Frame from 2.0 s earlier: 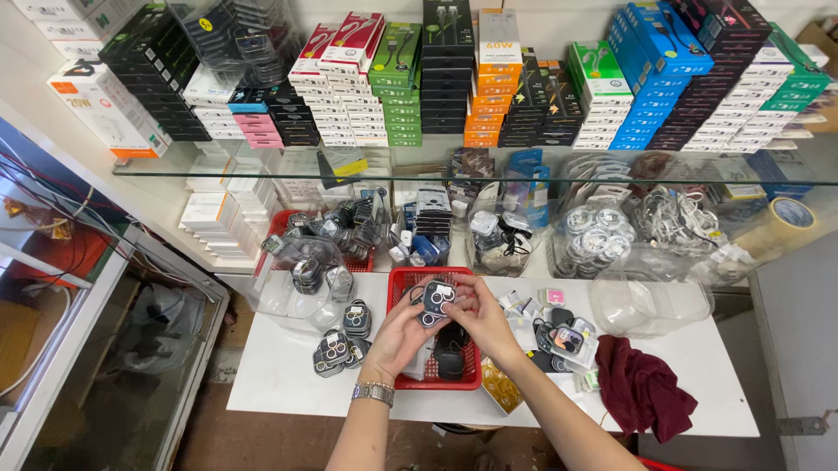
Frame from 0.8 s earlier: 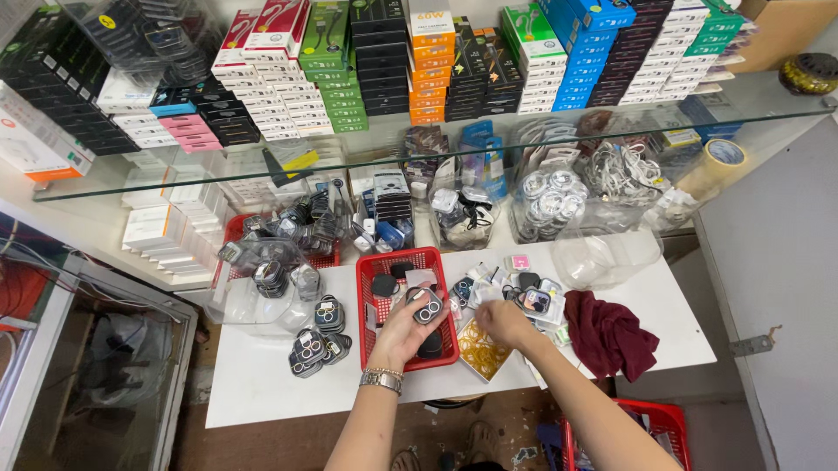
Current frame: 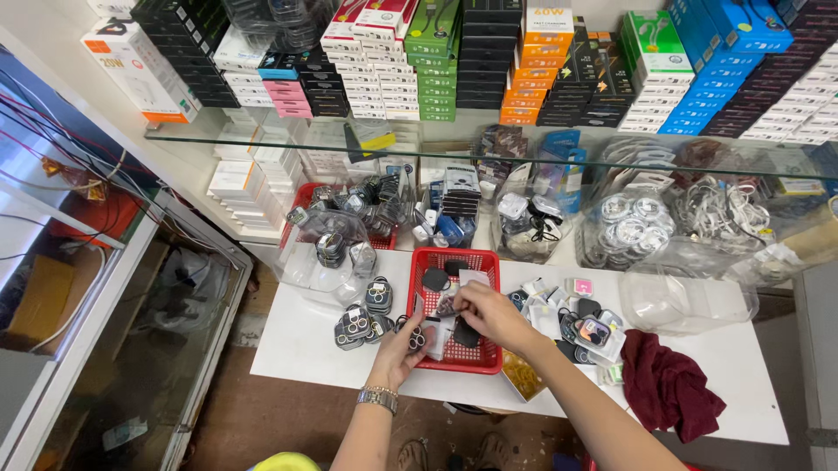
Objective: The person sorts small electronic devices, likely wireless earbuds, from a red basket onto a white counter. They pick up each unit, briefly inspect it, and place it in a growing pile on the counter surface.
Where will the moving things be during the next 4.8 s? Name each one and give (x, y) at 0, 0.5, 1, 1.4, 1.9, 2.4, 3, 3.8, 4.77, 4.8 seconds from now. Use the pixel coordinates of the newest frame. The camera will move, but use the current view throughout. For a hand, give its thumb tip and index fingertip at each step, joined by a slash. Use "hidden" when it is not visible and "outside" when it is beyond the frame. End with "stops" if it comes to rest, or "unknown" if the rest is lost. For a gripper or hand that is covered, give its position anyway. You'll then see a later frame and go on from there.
stack of camera lens protector cases: (412, 336) (436, 313) (440, 323) (414, 330) (438, 328) (445, 316) (423, 323) (417, 316) (437, 297) (437, 298)
lens protector case with silver rings: (449, 302) (464, 290) (440, 322) hidden hidden hidden hidden hidden hidden hidden
black-backed lens protector case: (466, 332) (466, 332) (466, 332) (471, 325) (474, 295) (486, 310) (462, 349) (466, 357) stops
lens protector case with teal card: (469, 352) (469, 352) (469, 352) (469, 352) (469, 352) (469, 352) (458, 353) (455, 294) (478, 294) (479, 291)
left hand: (420, 313)/(423, 320) (446, 298)/(451, 295) (434, 288)/(451, 303) (412, 298)/(422, 312) (450, 309)/(449, 305) (462, 311)/(461, 302) (433, 306)/(434, 307) (430, 302)/(430, 298) (453, 289)/(453, 284) (450, 286)/(452, 282)
right hand: (468, 317)/(464, 308) (476, 293)/(474, 275) (443, 305)/(433, 282) (490, 328)/(487, 315) (470, 314)/(478, 276) (497, 299)/(484, 289) (470, 342)/(467, 335) (467, 292)/(462, 282) (491, 291)/(484, 275) (491, 289)/(485, 274)

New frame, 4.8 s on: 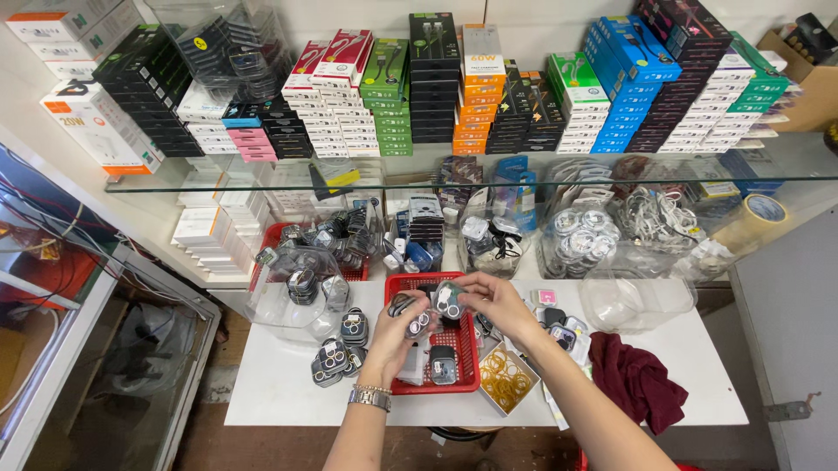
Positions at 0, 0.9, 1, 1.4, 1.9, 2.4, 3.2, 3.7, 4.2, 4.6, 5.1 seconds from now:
stack of camera lens protector cases: (410, 313) (448, 348) (449, 346) (479, 322) (470, 309) (470, 323) (443, 317) (438, 315) (387, 320) (370, 318) (358, 319)
yellow rubber band: hidden hidden hidden hidden (504, 376) (504, 345) (462, 307) (442, 316) hidden hidden hidden
left hand: (422, 299)/(423, 296) (454, 328)/(458, 321) (455, 328)/(460, 321) (482, 321)/(479, 317) (469, 313)/(471, 313) (464, 327)/(471, 321) (440, 318)/(448, 313) (433, 316)/(426, 314) (368, 327)/(367, 324) (332, 343)/(340, 339) (330, 341)/(339, 338)
right hand: (460, 298)/(453, 285) (443, 370)/(431, 319) (444, 370)/(433, 318) (470, 345)/(474, 302) (505, 387)/(516, 381) (511, 347)/(513, 344) (489, 283)/(462, 288) (464, 323)/(456, 322) (398, 316)/(392, 318) (383, 311)/(381, 312) (372, 312)/(377, 306)

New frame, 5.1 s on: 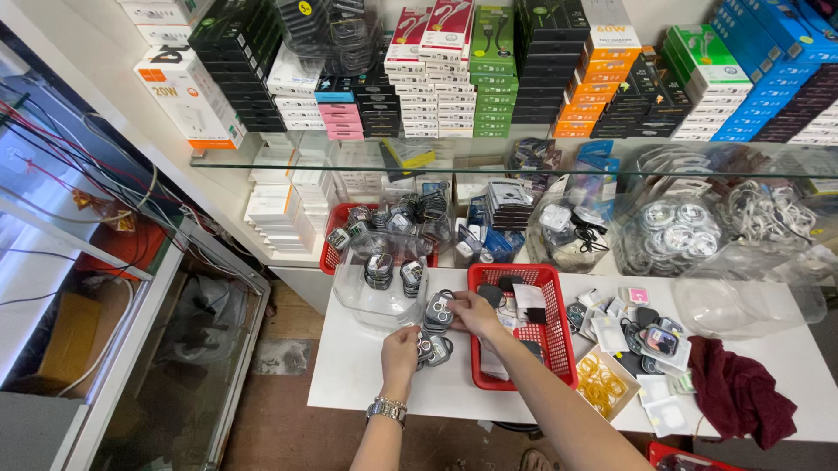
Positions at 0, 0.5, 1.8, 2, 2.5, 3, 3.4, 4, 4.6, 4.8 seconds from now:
black-backed lens protector case: (521, 368) (521, 368) (521, 368) (521, 368) (521, 368) (521, 368) (521, 368) (519, 360) (482, 308) (471, 325)
black three-ring lens protector case: (488, 294) (488, 294) (487, 292) (519, 292) (544, 295) (567, 282) (564, 306) (567, 308) (538, 324) (522, 363)
left hand: (414, 331)/(420, 328) (468, 314)/(476, 315) (498, 305)/(489, 296) (510, 298)/(511, 291) (531, 290)/(540, 285) (505, 302)/(503, 294) (492, 334)/(492, 332) (531, 367)/(525, 346) (482, 305)/(481, 298) (466, 304)/(473, 307)
right hand: (451, 303)/(453, 297) (514, 279)/(507, 279) (568, 308)/(554, 309) (560, 300)/(548, 290) (558, 295)/(542, 283) (579, 285)/(572, 282) (576, 305)/(571, 306) (580, 308)/(573, 307) (539, 328)/(548, 329) (527, 362)/(532, 351)

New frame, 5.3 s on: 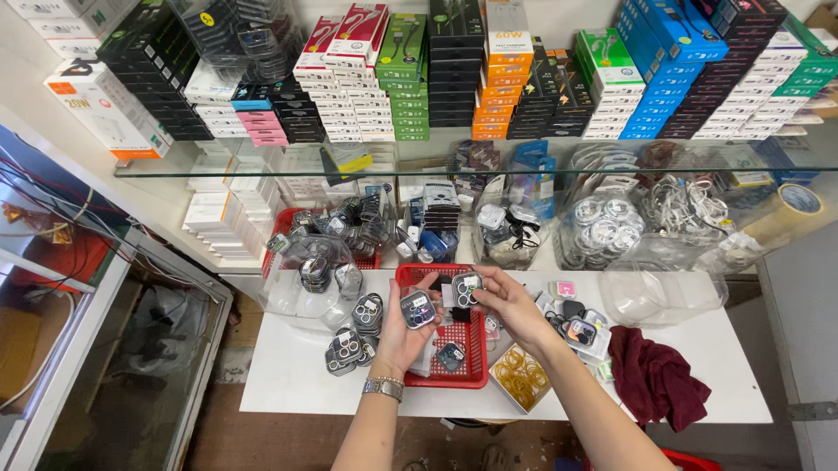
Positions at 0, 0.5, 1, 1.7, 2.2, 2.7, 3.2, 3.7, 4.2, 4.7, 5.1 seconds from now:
black-backed lens protector case: (418, 309) (450, 323) (449, 316) (440, 324) hidden hidden hidden hidden hidden hidden hidden
black three-ring lens protector case: (467, 289) (484, 297) (488, 295) (500, 300) (528, 276) (546, 274) (511, 307) (498, 317) (509, 294) (506, 283) (499, 288)
small bunch of dark lens protector cases: hidden hidden hidden hidden hidden (456, 339) (474, 304) (468, 308) (470, 295) (464, 288) (456, 294)
left hand: (394, 279)/(436, 275) (439, 315)/(453, 307) (445, 322)/(451, 304) (434, 330)/(437, 314) (454, 346)/(445, 313) (455, 340)/(453, 328) (483, 295)/(485, 286) (475, 296)/(477, 300) (490, 295)/(482, 290) (489, 287)/(480, 280) (485, 291)/(475, 285)
right hand: (476, 292)/(470, 269) (492, 299)/(486, 282) (497, 299)/(490, 283) (508, 304)/(501, 287) (537, 281)/(533, 264) (559, 275)/(554, 262) (513, 314)/(513, 300) (509, 328)/(500, 302) (497, 313)/(499, 278) (533, 287)/(516, 278) (521, 293)/(509, 282)

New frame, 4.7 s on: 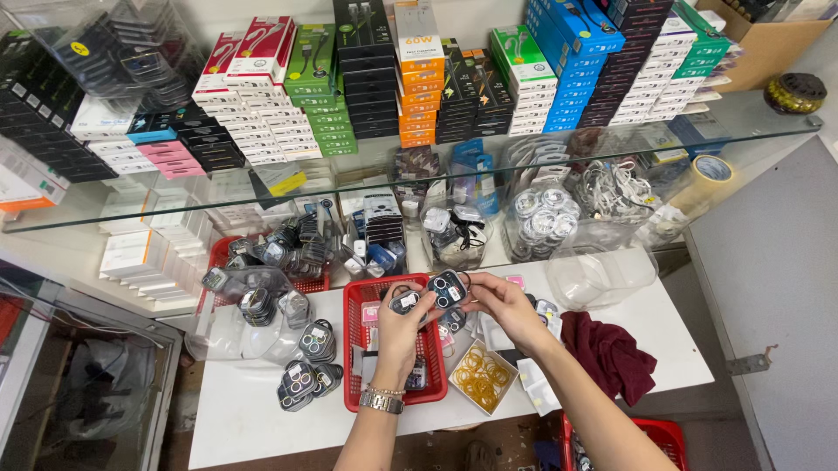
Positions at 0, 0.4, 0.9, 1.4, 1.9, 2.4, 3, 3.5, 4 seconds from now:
black three-ring lens protector case: (446, 289) (440, 295) (422, 345) (415, 370) stops
small bunch of dark lens protector cases: (406, 301) (397, 310) (352, 335) (349, 348) (373, 335) (363, 342) (346, 314) (361, 312) (362, 319)
two-ring lens protector case: hidden hidden (391, 291) (391, 291) (390, 293) (388, 295) (371, 288) (398, 282) (403, 288)
black and white wipe packet: (412, 311) (412, 311) (412, 311) (403, 307) (392, 291) (404, 340) stops
left hand: (431, 296)/(422, 290) (425, 302)/(416, 297) (328, 314)/(357, 314) (330, 325)/(352, 327) (370, 309)/(381, 312) (369, 321)/(376, 325) (359, 295)/(361, 294) (379, 296)/(383, 288) (382, 302)/(386, 293)
right hand: (474, 289)/(458, 282) (463, 297)/(451, 287) (427, 332)/(422, 324) (408, 324)/(401, 293) (405, 285)/(405, 285) (398, 302)/(390, 288) (389, 284)/(382, 266) (415, 287)/(406, 278) (418, 294)/(408, 279)

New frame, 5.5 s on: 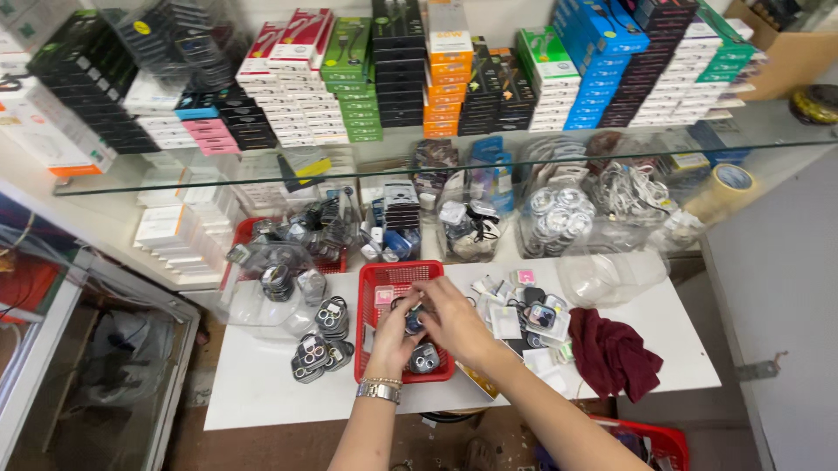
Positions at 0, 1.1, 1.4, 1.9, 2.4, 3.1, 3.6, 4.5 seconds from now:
small bunch of dark lens protector cases: (412, 318) (502, 328) (497, 324) (500, 312) (465, 306) (438, 334) (452, 332) (450, 313)
grey-blue lens protector case: hidden (567, 308) (549, 305) (538, 312) (501, 300) (443, 330) hidden hidden
left hand: (414, 296)/(418, 288) (511, 318)/(514, 315) (505, 311)/(507, 307) (521, 305)/(518, 308) (486, 298)/(485, 297) (432, 299)/(444, 302) (453, 320)/(453, 315) (450, 312)/(451, 307)
right hand: (419, 324)/(413, 285) (560, 335)/(560, 302) (538, 351)/(544, 321) (530, 326)/(539, 296) (517, 306)/(510, 291) (446, 332)/(447, 301) (447, 352)/(440, 310) (494, 357)/(496, 360)

